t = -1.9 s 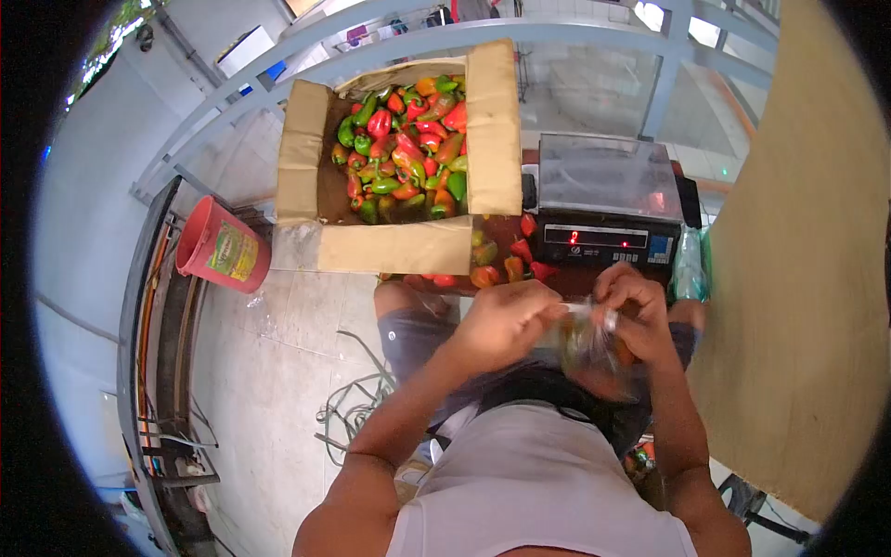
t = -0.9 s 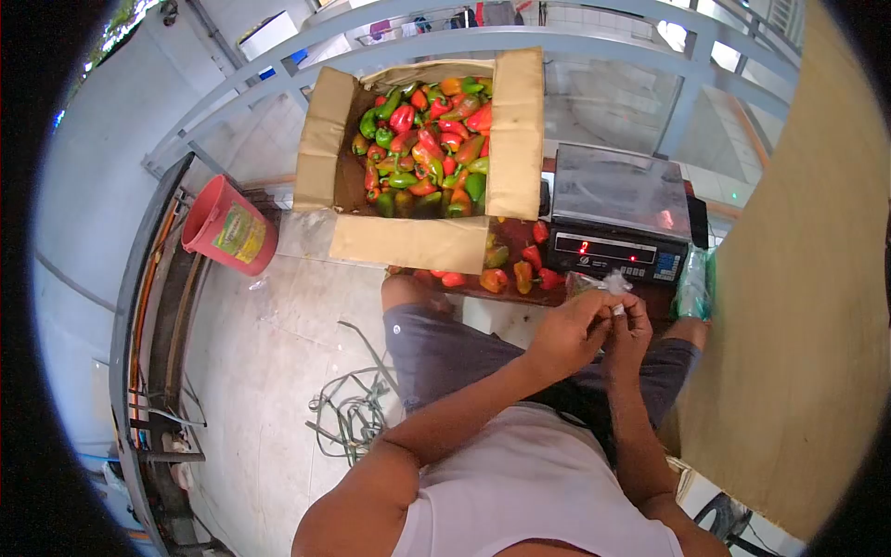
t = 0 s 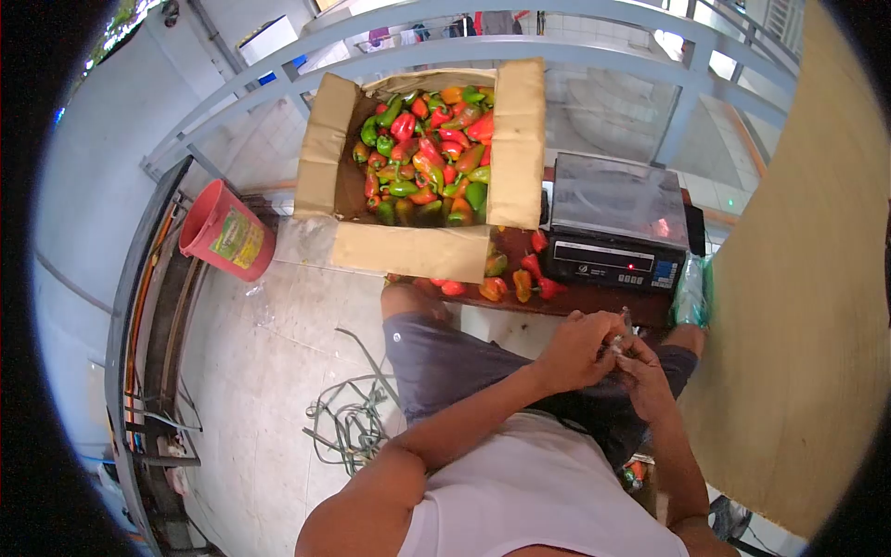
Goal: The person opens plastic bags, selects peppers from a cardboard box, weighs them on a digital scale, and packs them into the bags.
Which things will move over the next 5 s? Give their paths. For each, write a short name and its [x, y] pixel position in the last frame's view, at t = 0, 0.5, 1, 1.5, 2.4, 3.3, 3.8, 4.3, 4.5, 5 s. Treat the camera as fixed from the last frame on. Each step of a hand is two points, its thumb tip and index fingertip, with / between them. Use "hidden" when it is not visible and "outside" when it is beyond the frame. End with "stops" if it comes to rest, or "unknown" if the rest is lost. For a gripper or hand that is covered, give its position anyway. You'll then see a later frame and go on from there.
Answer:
clear plastic bag filled with peppers: [617, 338] [617, 349] [636, 494] [638, 475] stops
orange pepper with green end: hidden hidden hidden hidden hidden [519, 141] [609, 215] [598, 204] [596, 205] [604, 194]
slim olive-brown pepper: hidden hidden hidden hidden hidden hidden [637, 202] [617, 188] stops
blocky green pepper: hidden hidden hidden hidden hidden [530, 141] [631, 221] [630, 209] stops
left hand: [613, 353]/[620, 333] [615, 341]/[615, 299] [574, 366]/[587, 340] [421, 189]/[425, 176] [431, 206]/[424, 188] [547, 169]/[544, 134] [645, 213]/[636, 210] [617, 199]/[604, 192] [623, 193]/[611, 185] [442, 127]/[434, 122]
right hand: [620, 358]/[617, 349] [632, 384]/[642, 376] [663, 490]/[636, 484] [637, 465]/[642, 464] [664, 382]/[668, 375] [651, 300]/[659, 285] stops

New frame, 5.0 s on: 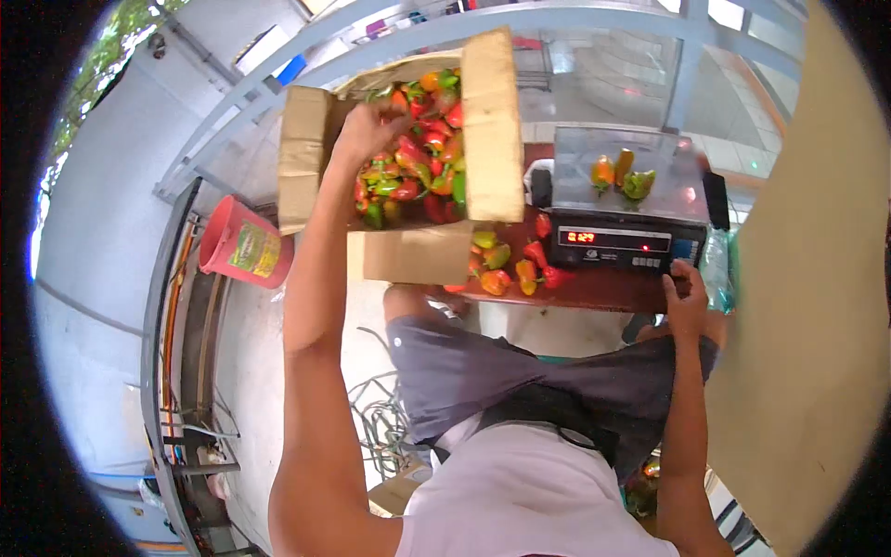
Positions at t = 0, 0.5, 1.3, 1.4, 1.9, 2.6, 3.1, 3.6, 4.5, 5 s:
empty clear plastic bag: hidden hidden [715, 265] [715, 265] [715, 266] [715, 264] [714, 263] [720, 270] [627, 312] [625, 306]
brownish orange pepper: hidden hidden [377, 187] [372, 175] [606, 179] [603, 192] stops
left hand: [409, 122]/[403, 116] [399, 210]/[384, 187] [377, 199]/[374, 184] [377, 188]/[372, 167] [611, 202]/[597, 179] [601, 198]/[571, 169] [560, 257]/[551, 239] [573, 235]/[566, 214] [384, 152]/[375, 143] [416, 114]/[418, 99]
right hand: [667, 280]/[678, 263] [665, 283]/[672, 272] [707, 284]/[714, 281] [711, 285]/[717, 276] [708, 288]/[717, 286] [714, 272]/[721, 276] [713, 279]/[715, 279] [723, 288]/[726, 293] [654, 291]/[656, 290] [654, 284]/[657, 284]

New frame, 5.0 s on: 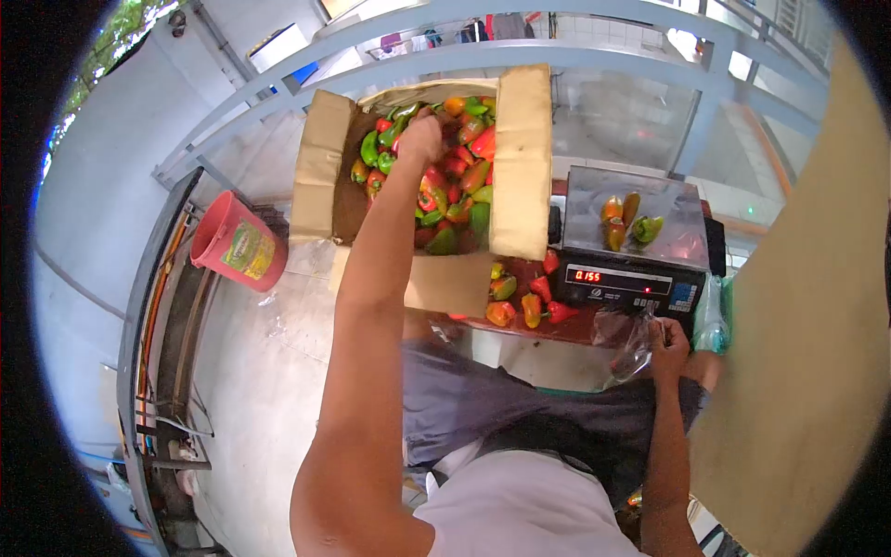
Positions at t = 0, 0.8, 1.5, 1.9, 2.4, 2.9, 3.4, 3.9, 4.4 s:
empty clear plastic bag: [625, 344] [641, 320] [657, 336] [635, 364] [642, 369] [624, 393] [633, 367] [623, 345] [623, 353]
bright red pepper: hidden [630, 215] [674, 241] stops
left hand: [440, 138]/[443, 123] [620, 236]/[617, 207] [677, 297]/[682, 269] [605, 356]/[610, 351] [638, 342]/[649, 301] [597, 386]/[611, 365] [602, 361]/[596, 363] [609, 365]/[593, 371] [596, 352]/[582, 353]
right hand: [655, 324]/[657, 324] [667, 319]/[663, 320] [670, 318]/[669, 320] [659, 353]/[657, 349] [646, 365]/[648, 360] [648, 368]/[653, 364] [647, 367]/[650, 359] [650, 353]/[657, 344] [672, 356]/[667, 348]

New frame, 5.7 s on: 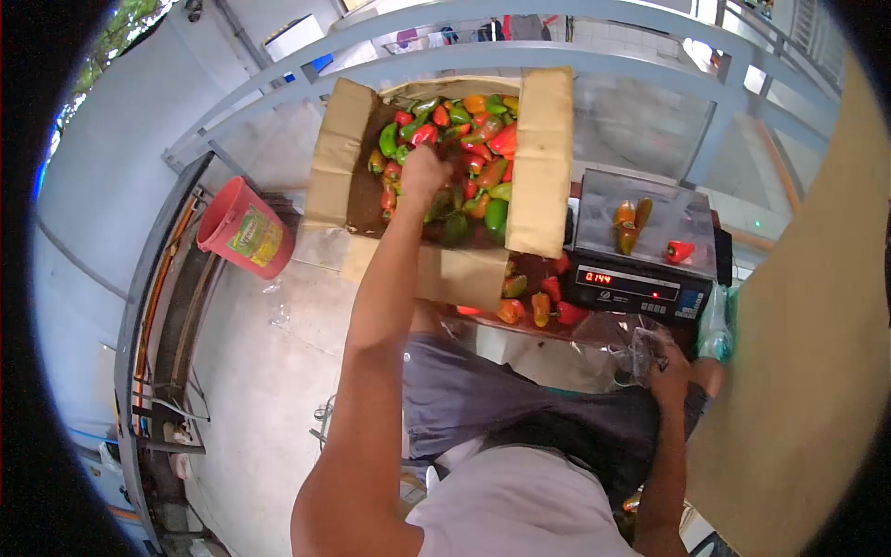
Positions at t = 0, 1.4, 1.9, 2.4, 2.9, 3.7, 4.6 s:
empty clear plastic bag: [621, 345] [633, 340] [640, 343] [630, 346] [611, 344] [634, 348] [653, 335]
long reddish-brown pepper: hidden [650, 234] [647, 225] [644, 216] [474, 222] stops
pointed crimson pepper: hidden hidden hidden hidden hidden [638, 247] [660, 231]
short red pepper: [571, 313] [571, 313] [571, 313] [571, 313] [571, 313] [571, 313] [606, 311]
left hand: [453, 161]/[439, 158] [675, 216]/[668, 204] [669, 232]/[665, 224] [669, 246]/[670, 224] [450, 162]/[445, 141] [634, 265]/[635, 229] [607, 319]/[615, 300]
right hand: [654, 359]/[660, 337] [651, 352]/[653, 329] [651, 351]/[652, 328] [647, 355]/[646, 335] [647, 356]/[648, 337] [649, 354]/[646, 330] [673, 344]/[686, 324]

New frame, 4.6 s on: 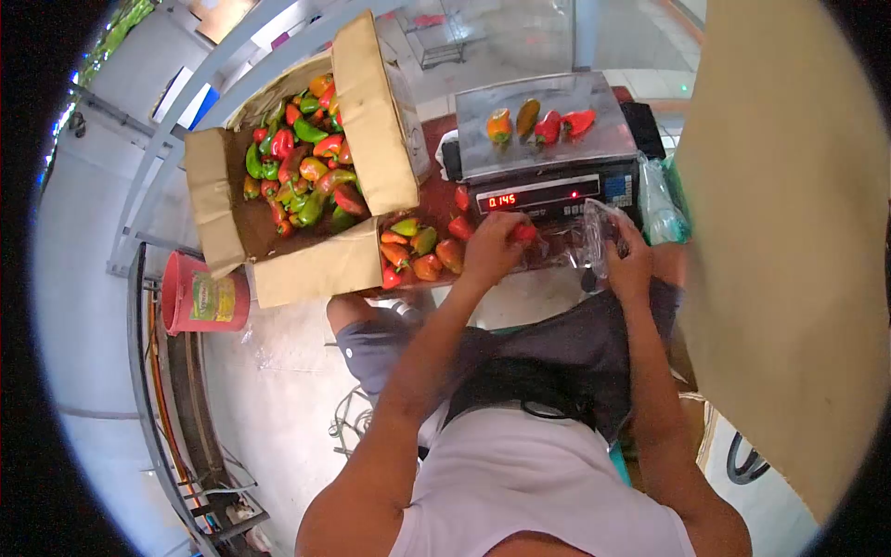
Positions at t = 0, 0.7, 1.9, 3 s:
empty clear plastic bag: [585, 240] [560, 241] [568, 239] [558, 245]
short red pepper: [522, 233] [507, 155] [460, 166] [300, 198]
yellow-orange pepper: [480, 250] [480, 250] [480, 250] [496, 239]
left hand: [525, 241]/[525, 218] [500, 164]/[504, 141] [465, 185]/[445, 150] [471, 246]/[476, 229]
right hand: [611, 243]/[619, 216] [585, 255]/[581, 232] [586, 254]/[586, 226] [588, 253]/[587, 226]

